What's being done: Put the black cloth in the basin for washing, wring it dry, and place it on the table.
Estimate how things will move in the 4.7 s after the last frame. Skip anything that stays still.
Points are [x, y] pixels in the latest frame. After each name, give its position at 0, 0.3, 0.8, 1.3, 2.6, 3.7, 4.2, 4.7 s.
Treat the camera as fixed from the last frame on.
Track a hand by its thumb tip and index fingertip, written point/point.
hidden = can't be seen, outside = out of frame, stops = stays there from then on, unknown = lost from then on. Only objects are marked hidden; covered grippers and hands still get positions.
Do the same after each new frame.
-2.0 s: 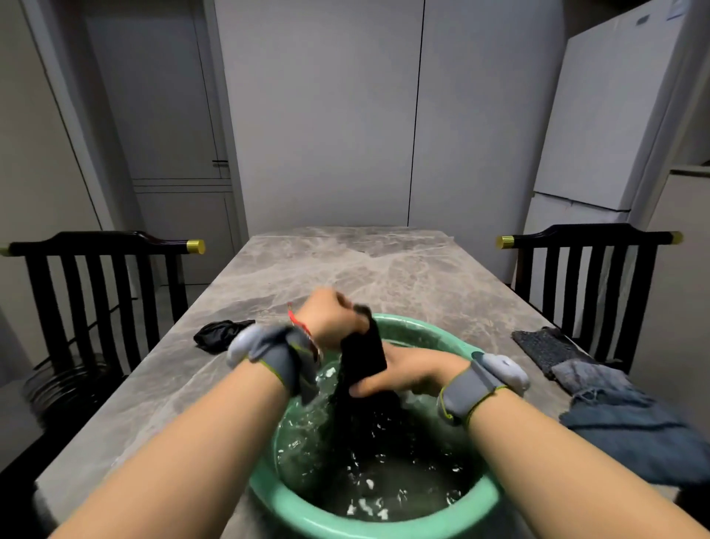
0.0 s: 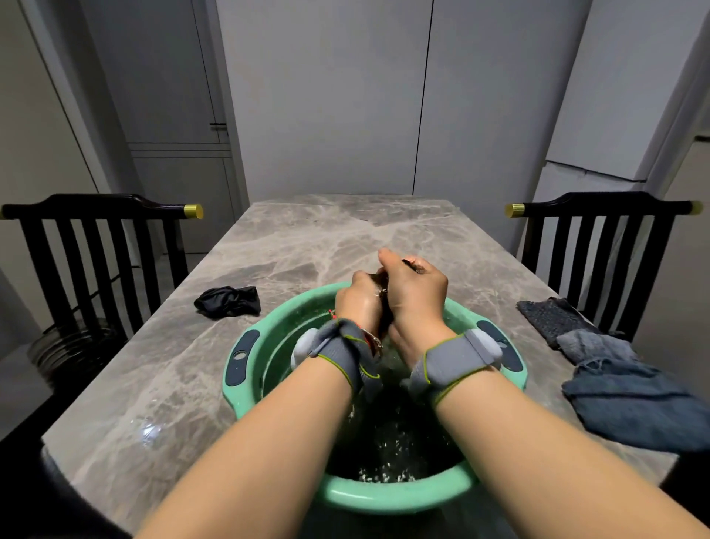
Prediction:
long brownish-black cloth: [384, 302] [392, 312] [395, 292] [397, 271] hidden [506, 243] [564, 279] [564, 274]
left hand: [366, 274]/[372, 291] [365, 277]/[364, 304] [396, 290]/[380, 311] [389, 229]/[386, 260] [398, 289]/[386, 299] [505, 214]/[502, 241] [550, 244]/[542, 289] [544, 225]/[541, 240]
right hand: [376, 253]/[385, 271] [391, 282]/[389, 290] [393, 309]/[393, 310] [395, 220]/[394, 236] [381, 313]/[380, 319] [522, 209]/[533, 224] [580, 236]/[594, 252] [605, 252]/[592, 272]

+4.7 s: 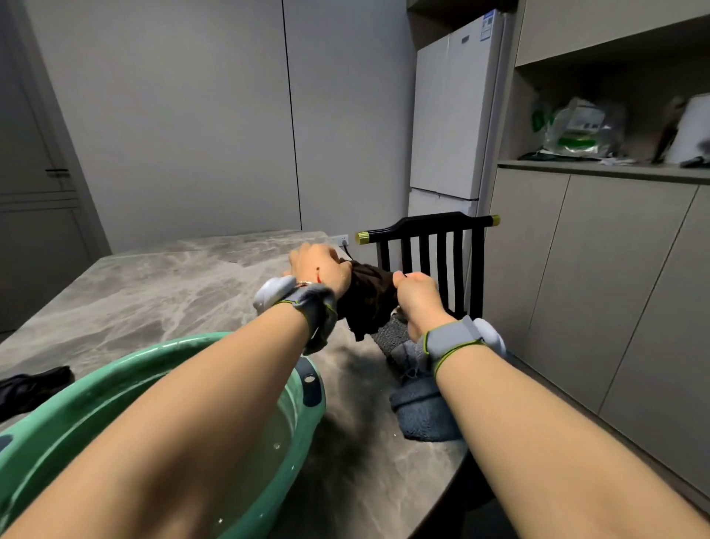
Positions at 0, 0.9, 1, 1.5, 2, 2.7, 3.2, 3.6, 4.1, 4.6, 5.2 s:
long brownish-black cloth: [367, 298] [369, 311] [368, 306] [373, 307] [355, 328] [343, 318] [355, 324] [360, 305] [353, 315] [364, 331] [383, 354]
left hand: [341, 257]/[341, 271] [331, 281]/[344, 262] [327, 275]/[338, 254] [352, 267]/[356, 324] [351, 272]/[351, 285] [323, 235]/[323, 247] [323, 270]/[325, 254] [333, 206]/[339, 220] [355, 275]/[350, 271] [348, 287]/[342, 285] [338, 327]/[333, 331]
right hand: [396, 274]/[390, 292] [419, 280]/[424, 268] [417, 278]/[408, 274] [391, 257]/[395, 232] [393, 286]/[391, 267] [373, 248]/[365, 247] [376, 252]/[371, 249] [375, 216]/[376, 222] [407, 262]/[432, 257] [383, 306]/[377, 303] [406, 332]/[395, 332]

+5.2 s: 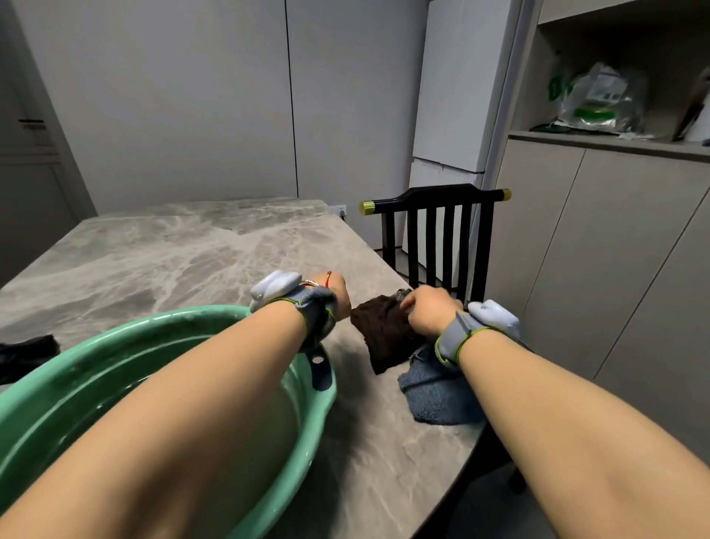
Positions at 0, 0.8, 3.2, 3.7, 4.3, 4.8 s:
long brownish-black cloth: [385, 330] [399, 323] stops
small shiny gray-black cloth: [24, 358] outside [161, 425] [171, 400] [149, 401] [181, 412]
left hand: [343, 303]/[339, 307] outside [169, 398]/[152, 408] [159, 375]/[163, 370] [155, 327]/[175, 349] [163, 395]/[150, 392]
right hand: [417, 310]/[404, 310] outside [185, 406]/[203, 411] [209, 394]/[225, 394] [174, 331]/[195, 357] [205, 411]/[219, 392]

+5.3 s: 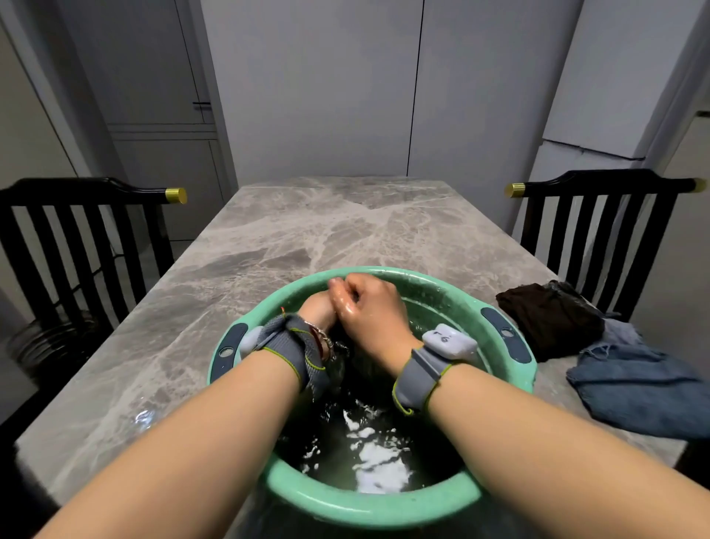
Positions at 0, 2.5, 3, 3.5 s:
small shiny gray-black cloth: [342, 347] [371, 336] [364, 341] [353, 333]
left hand: [340, 285]/[347, 297] [367, 287]/[373, 321] [342, 325]/[333, 335] [358, 283]/[362, 298]
right hand: [327, 277]/[350, 310] [388, 295]/[397, 312] [371, 341]/[372, 344] [354, 269]/[369, 308]

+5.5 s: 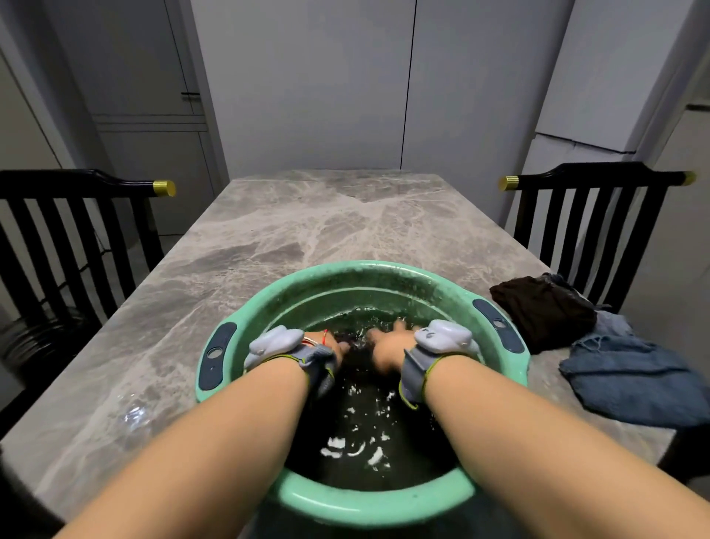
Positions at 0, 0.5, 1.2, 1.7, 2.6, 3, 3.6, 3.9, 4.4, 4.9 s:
small shiny gray-black cloth: [358, 348] [342, 335] [354, 340] [355, 360] [345, 298] [348, 307] [357, 302] [331, 289] [347, 284] [357, 312]
left hand: [341, 340]/[324, 342] [341, 280]/[343, 292] [350, 309]/[337, 325] [340, 352]/[326, 353] [349, 267]/[363, 289] [323, 253]/[344, 272] [329, 262]/[333, 283] [329, 249]/[346, 274] [314, 221]/[327, 262] [348, 252]/[346, 301]
right hand: [377, 351]/[378, 332] [330, 275]/[348, 298] [365, 345]/[365, 320] [372, 366]/[375, 343] [326, 261]/[335, 261] [348, 252]/[338, 278] [341, 262]/[340, 283] [356, 316]/[329, 238] [354, 275]/[352, 265] [344, 341]/[346, 346]

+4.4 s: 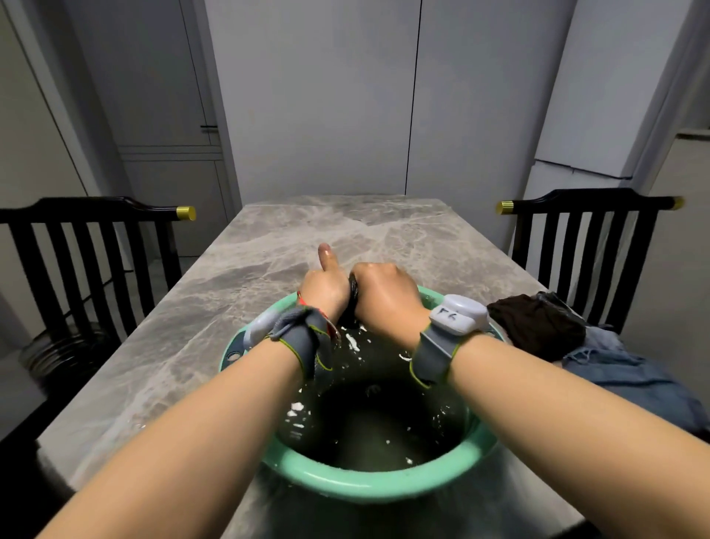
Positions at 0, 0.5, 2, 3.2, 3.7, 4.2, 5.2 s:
small shiny gray-black cloth: [352, 298] [360, 322] [366, 296] [397, 257] [380, 263] [360, 271] [355, 283]
left hand: [323, 242]/[334, 279] [352, 269]/[350, 314] [355, 269]/[345, 290] [358, 174]/[318, 185] [371, 205]/[368, 218] [286, 211]/[282, 197] [285, 226]/[271, 241]
right hand: [357, 289]/[356, 281] [349, 349]/[350, 353] [407, 295]/[392, 271] [404, 213]/[405, 200] [389, 239]/[408, 224] [440, 243]/[451, 240] [416, 244]/[416, 244]

